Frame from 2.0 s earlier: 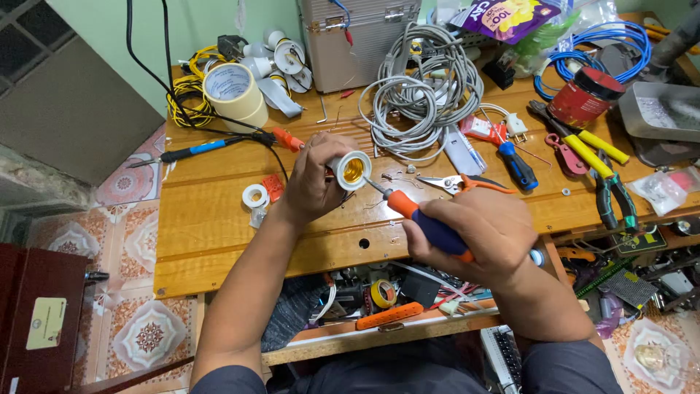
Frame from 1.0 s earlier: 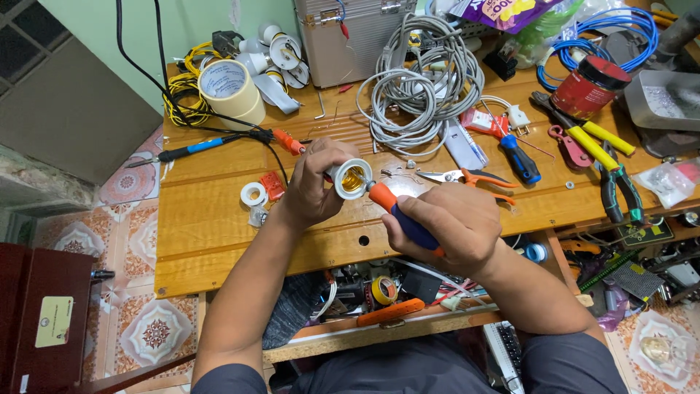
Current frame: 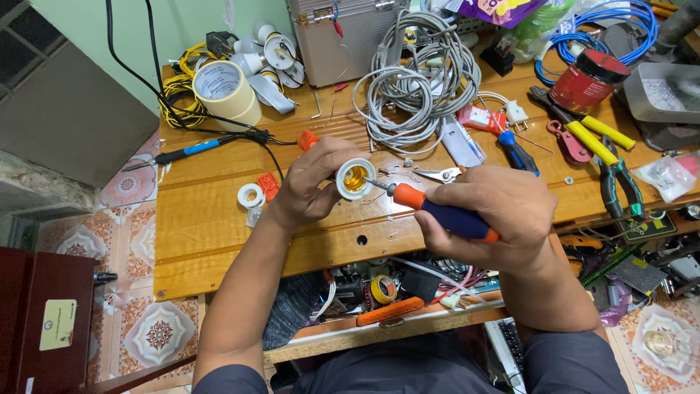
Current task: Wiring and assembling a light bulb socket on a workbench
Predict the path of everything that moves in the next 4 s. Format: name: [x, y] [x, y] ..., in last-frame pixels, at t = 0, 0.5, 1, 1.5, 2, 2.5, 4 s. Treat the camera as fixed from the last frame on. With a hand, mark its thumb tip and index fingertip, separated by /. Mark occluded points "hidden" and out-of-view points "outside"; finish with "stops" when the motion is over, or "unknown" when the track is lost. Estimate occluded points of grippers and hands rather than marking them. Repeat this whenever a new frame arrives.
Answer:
white bulb socket with flexible neck and orange plug: [354, 178] [230, 138] [269, 197] [252, 201] [270, 209] [350, 231] [345, 221]
orange and navy screwdriver: [432, 207] [439, 121] [356, 214] [357, 154] [346, 145] [393, 174] [444, 201]
left hand: [354, 196]/[367, 154] [242, 136]/[227, 101] [279, 201]/[272, 174] [265, 199]/[255, 182] [286, 205]/[280, 190] [380, 213]/[381, 196] [376, 198]/[375, 197]
right hand: [419, 214]/[425, 197] [428, 136]/[456, 113] [352, 222]/[334, 195] [355, 166]/[346, 154] [349, 155]/[350, 147] [372, 192]/[372, 196] [435, 201]/[437, 189]

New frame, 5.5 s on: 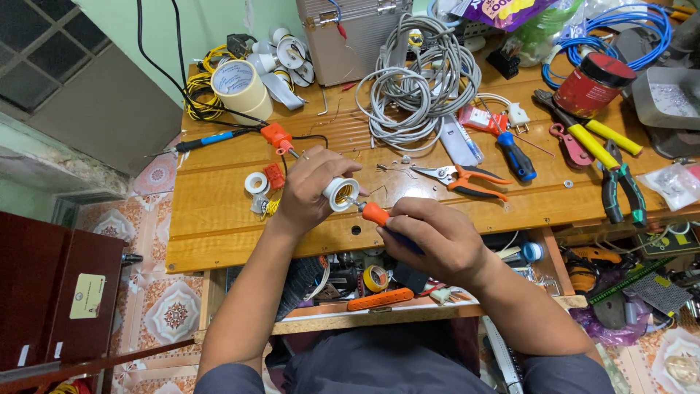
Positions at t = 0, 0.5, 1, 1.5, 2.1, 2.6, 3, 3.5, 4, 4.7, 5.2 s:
white bulb socket with flexible neck and orange plug: [341, 194] [345, 191] [347, 191] [348, 192] [349, 195] [349, 194] [351, 196] [338, 191] [319, 197] [309, 199] [332, 186]
orange and navy screwdriver: [390, 227] [388, 226] [387, 225] [387, 226] [388, 226] [393, 229] [392, 227] [418, 221] [425, 148] [415, 153] [413, 152]
left hand: [369, 190]/[363, 166] [368, 182]/[362, 163] [371, 182]/[362, 163] [370, 183]/[362, 165] [367, 180]/[360, 165] [376, 189]/[359, 166] [379, 192]/[363, 166] [371, 193]/[351, 166] [356, 227]/[336, 183] [309, 243]/[327, 184] [357, 182]/[340, 175]
right hand: [381, 227]/[385, 224] [382, 230]/[387, 230] [383, 230]/[387, 230] [382, 231]/[387, 232] [384, 232]/[385, 235] [392, 233]/[395, 236] [387, 230]/[392, 233] [404, 231]/[413, 222] [417, 144]/[431, 140] [405, 152]/[416, 144] [405, 153]/[415, 143]

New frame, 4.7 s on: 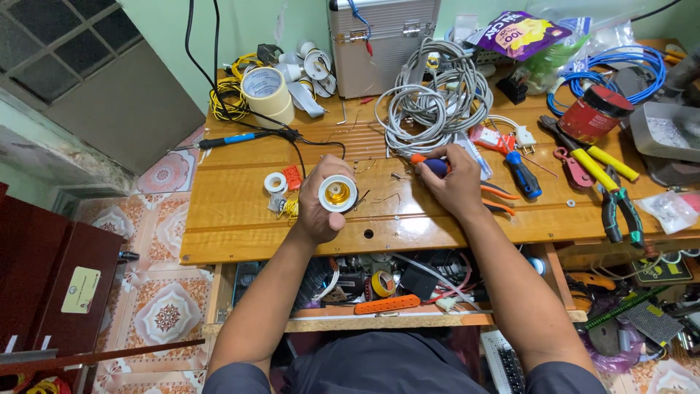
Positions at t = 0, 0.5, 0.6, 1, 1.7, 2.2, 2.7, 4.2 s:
white bulb socket with flexible neck and orange plug: [337, 194] [356, 185] [363, 180] [367, 180] [372, 180] [375, 183] [362, 178] [356, 195]
orange and navy screwdriver: [429, 164] [428, 163] [428, 164] [425, 172] [439, 162] [443, 160] [453, 161] [418, 214]
left hand: [336, 233]/[352, 182] [380, 182]/[363, 176] [378, 171]/[369, 171] [373, 168]/[371, 171] [370, 177]/[374, 169] [361, 182]/[376, 175] [378, 180]/[370, 170] [376, 208]/[367, 186]
right hand: [420, 162]/[431, 155] [421, 163]/[430, 154] [421, 164]/[431, 153] [416, 170]/[426, 162] [430, 162]/[440, 153] [434, 159]/[444, 149] [441, 157]/[454, 151] [407, 217]/[418, 217]

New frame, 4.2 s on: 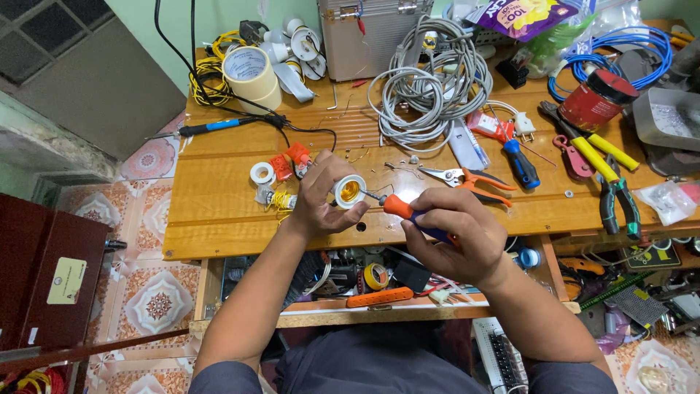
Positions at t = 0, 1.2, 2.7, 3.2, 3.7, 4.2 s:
orange and navy screwdriver: [416, 217] [392, 197] [388, 204] [387, 206] [386, 202] [411, 200]
right hand: [404, 220]/[416, 220] [378, 200]/[385, 190] [371, 215]/[378, 206] [380, 212]/[379, 204] [376, 206]/[376, 200] [394, 203]/[409, 188]

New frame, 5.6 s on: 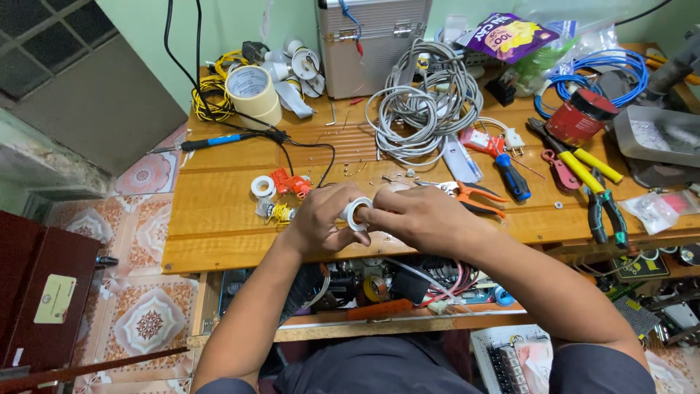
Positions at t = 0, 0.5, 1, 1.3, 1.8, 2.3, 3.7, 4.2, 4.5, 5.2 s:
white bulb socket with flexible neck and orange plug: [357, 212] [354, 209] [346, 212] [350, 209] [357, 210] [359, 209] [337, 210] [348, 193] [367, 179] [369, 178]
orange and navy screwdriver: [407, 208] [400, 204] [392, 201] [374, 190] [377, 191] [388, 195] [437, 225] [416, 169] [420, 170] [445, 162]
left hand: [374, 244]/[368, 208] [369, 233]/[363, 201] [366, 240]/[359, 201] [367, 226]/[357, 194] [370, 225]/[363, 195] [373, 227]/[366, 194] [372, 238]/[346, 204] [363, 192]/[356, 180] [356, 182]/[371, 169] [356, 184]/[375, 173]
right hand: [374, 220]/[365, 220] [373, 212]/[372, 221] [355, 202]/[356, 188] [358, 210]/[351, 177] [358, 208]/[360, 185] [370, 207]/[361, 180] [432, 246]/[465, 232] [418, 157]/[424, 152] [423, 160]/[429, 156] [445, 151]/[453, 148]

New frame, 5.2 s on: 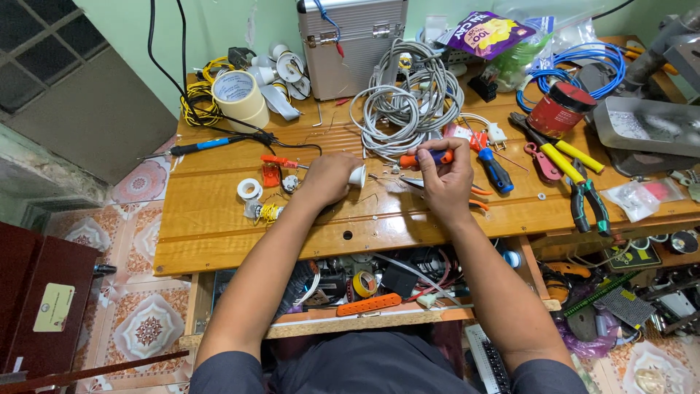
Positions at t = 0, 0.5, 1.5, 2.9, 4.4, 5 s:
white bulb socket with flexible neck and orange plug: [357, 176] [358, 174] [330, 190] [330, 207] [343, 190] [347, 195]
orange and navy screwdriver: [424, 158] [426, 156] [430, 174] [412, 185] [424, 219] [395, 224]
left hand: [344, 183]/[362, 172] [349, 186]/[350, 172] [373, 171]/[372, 167] [378, 182]/[372, 176] [371, 173]/[368, 148] [373, 172]/[373, 152]
right hand: [424, 146]/[431, 143] [426, 145]/[435, 143] [432, 181]/[452, 170] [418, 190]/[423, 175] [407, 230]/[429, 215] [387, 232]/[397, 223]

